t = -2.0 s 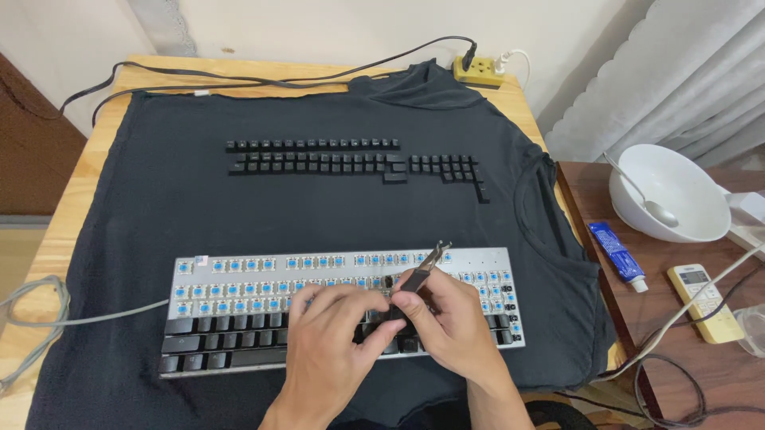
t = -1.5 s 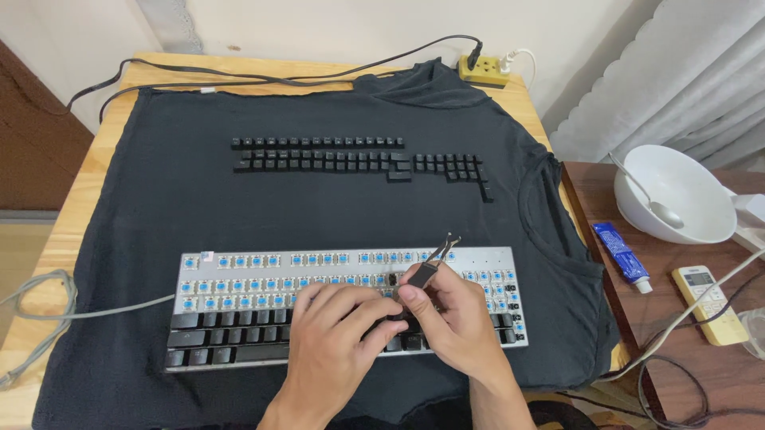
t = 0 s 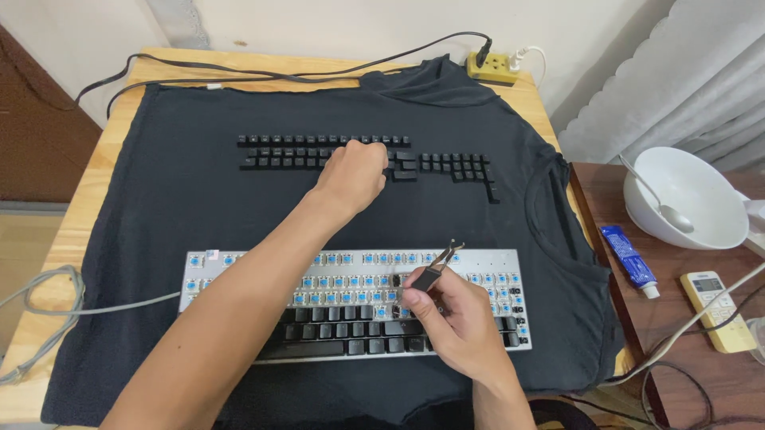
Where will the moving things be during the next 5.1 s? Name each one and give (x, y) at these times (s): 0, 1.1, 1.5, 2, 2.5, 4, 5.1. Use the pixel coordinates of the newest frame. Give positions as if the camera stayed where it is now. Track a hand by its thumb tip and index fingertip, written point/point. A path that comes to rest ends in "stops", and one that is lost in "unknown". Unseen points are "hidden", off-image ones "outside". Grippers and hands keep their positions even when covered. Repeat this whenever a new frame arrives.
keycap puller: (426, 279) (421, 283) (415, 292) (402, 280) (407, 277) (373, 313) (408, 301)
left hand: (371, 177)/(373, 171) (380, 298)/(376, 294) (368, 328)/(367, 306) (356, 330)/(358, 309) (351, 330)/(351, 311) (354, 329)/(350, 311) (381, 319)/(369, 292)
right hand: (409, 292)/(404, 293) (401, 297)/(403, 287) (391, 305)/(389, 293) (387, 290)/(373, 285) (392, 287)/(385, 286) (366, 319)/(359, 312) (387, 311)/(377, 307)

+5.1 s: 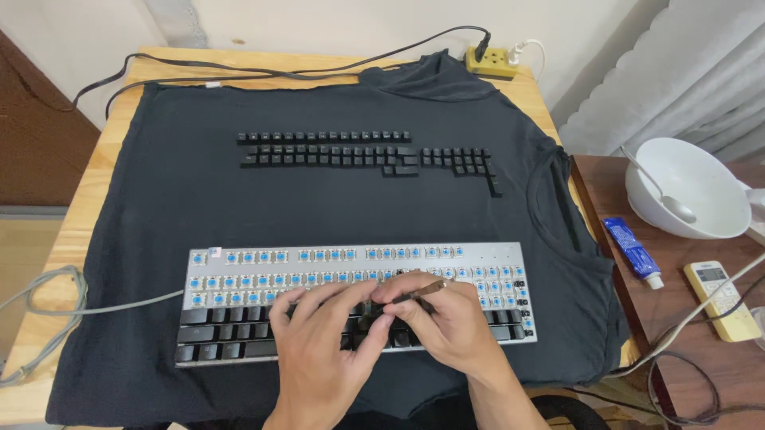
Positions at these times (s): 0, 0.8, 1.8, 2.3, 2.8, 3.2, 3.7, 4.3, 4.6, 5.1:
keycap puller: (412, 294) (407, 279) (409, 277) (421, 263) (415, 267) (413, 268) (411, 269) (408, 273) (403, 276) (378, 270)
black keycap: (373, 309) (384, 313) (354, 266) (357, 215) (369, 167) (370, 168) stops
left hand: (385, 313)/(373, 286) (389, 310)/(384, 305) (362, 276)/(355, 255) (364, 226)/(362, 212) (365, 173)/(373, 160) (360, 176)/(372, 159) (357, 175)/(372, 165) (378, 278)/(383, 263) (364, 311)/(364, 290) (345, 329)/(344, 304)
right hand: (391, 304)/(381, 301) (391, 291)/(386, 289) (392, 289)/(389, 282) (400, 282)/(402, 255) (397, 285)/(396, 262) (398, 286)/(395, 264) (397, 287)/(394, 265) (395, 288)/(391, 269) (388, 291)/(389, 279) (362, 281)/(359, 278)

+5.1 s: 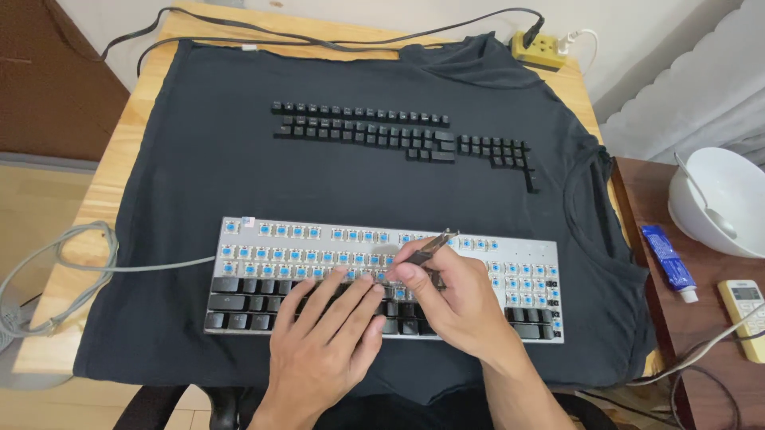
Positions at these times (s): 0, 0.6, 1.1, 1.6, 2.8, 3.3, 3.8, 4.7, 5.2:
keycap puller: (418, 257) (420, 264) (401, 294) (394, 298) (429, 293) (432, 290) (425, 287) (415, 279) (422, 271)
black keycap: (386, 293) (386, 293) hidden hidden hidden (389, 297) (386, 301) (391, 305) (402, 306)
left hand: (380, 314)/(380, 288) (373, 310)/(372, 290) (374, 307)/(375, 289) (375, 309)/(374, 291) (377, 310)/(374, 289) (399, 302)/(389, 278) (397, 305)/(387, 279) (407, 310)/(385, 285) (405, 306)/(401, 295)
right hand: (403, 266)/(396, 263) (403, 273)/(398, 270) (391, 300)/(384, 296) (390, 300)/(378, 294) (409, 297)/(399, 286) (411, 293)/(402, 284) (406, 295)/(399, 290) (404, 290)/(399, 290) (410, 282)/(404, 275)

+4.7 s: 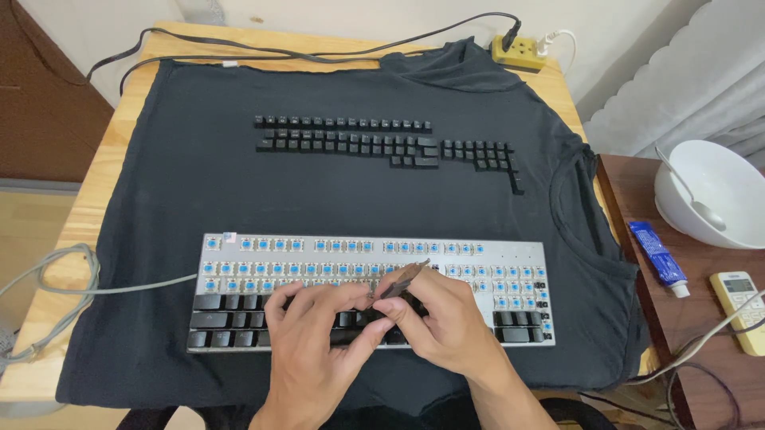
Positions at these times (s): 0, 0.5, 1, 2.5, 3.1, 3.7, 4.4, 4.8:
keycap puller: (396, 287) (403, 278) (406, 271) (404, 275) (403, 277) (404, 275) (392, 276) (388, 276)
black keycap: (372, 314) (383, 315) (384, 316) hidden hidden (383, 162) stops
left hand: (390, 318)/(366, 295) (387, 315)/(381, 304) (387, 316)/(374, 312) (376, 167)/(376, 156) (375, 165)/(375, 149) (376, 272)/(378, 267) (353, 315)/(355, 300) (341, 316)/(347, 301)
right hand: (384, 298)/(380, 298) (390, 290)/(385, 283) (395, 288)/(390, 274) (397, 288)/(390, 283) (393, 290)/(399, 301) (394, 286)/(391, 276) (376, 288)/(372, 282) (369, 292)/(368, 287)

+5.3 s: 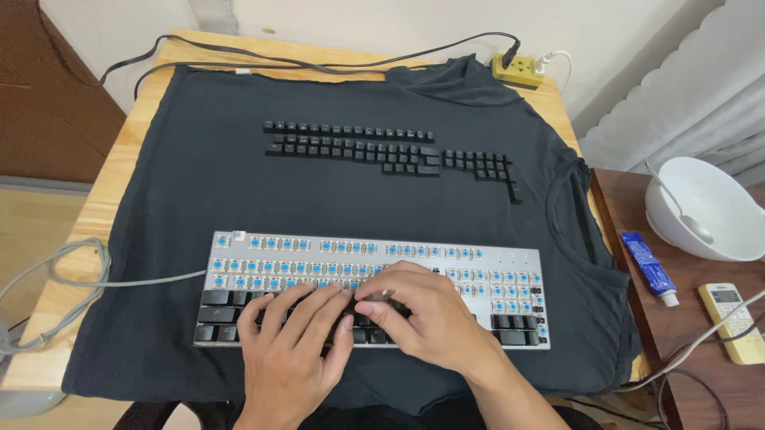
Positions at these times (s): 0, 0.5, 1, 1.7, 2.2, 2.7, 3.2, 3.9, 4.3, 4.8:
keycap puller: (375, 299) (360, 302) (347, 293) (356, 310) (362, 308) (362, 310) (386, 289) (382, 290) (380, 285) (388, 271)
black keycap: hidden hidden hidden hidden hidden hidden (352, 301) (355, 306) (358, 307) (372, 312)
left hand: (347, 312)/(348, 295) (344, 312)/(338, 300) (344, 312)/(339, 301) (344, 311)/(341, 301) (347, 310)/(341, 300) (346, 310)/(342, 300) (356, 315)/(343, 296) (369, 314)/(345, 278) (376, 319)/(345, 288) (379, 319)/(364, 308)
right hand: (359, 306)/(355, 302) (353, 311)/(347, 302) (344, 304)/(342, 289) (354, 307)/(350, 302) (357, 306)/(355, 300) (355, 309)/(354, 300) (372, 299)/(362, 300) (367, 299)/(362, 294) (366, 294)/(363, 301) (376, 287)/(373, 262)

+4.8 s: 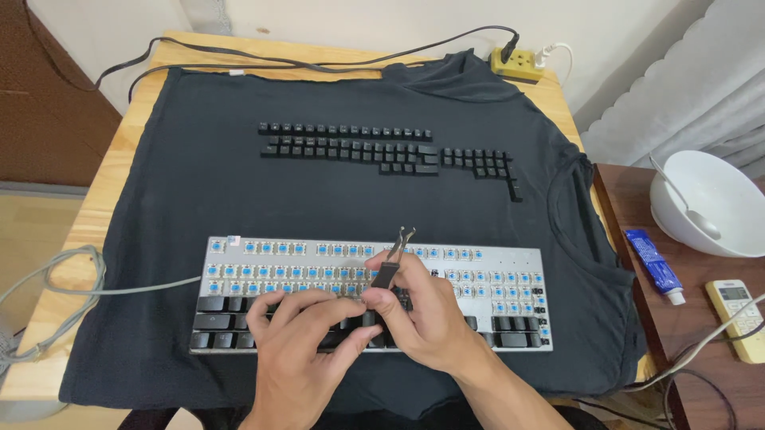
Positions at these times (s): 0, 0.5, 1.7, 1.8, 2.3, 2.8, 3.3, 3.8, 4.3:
keycap puller: (385, 275) (391, 272) (396, 269) (395, 269) (392, 270) (392, 270) (392, 269) (368, 256) (358, 256)
black keycap: (368, 318) (372, 322) (352, 171) (357, 170) (373, 167) stops
left hand: (376, 324)/(361, 313) (376, 324)/(367, 321) (349, 177)/(349, 164) (354, 175)/(354, 165) (364, 172)/(367, 158) (366, 175)/(367, 157) (362, 294)/(363, 286) (341, 323)/(341, 299) (324, 317)/(326, 298)
right hand: (372, 292)/(369, 265) (377, 287)/(380, 262) (380, 284)/(383, 260) (381, 284)/(382, 261) (379, 283)/(382, 265) (377, 284)/(380, 263) (377, 282)/(379, 264) (349, 272)/(353, 257) (343, 268)/(343, 261)

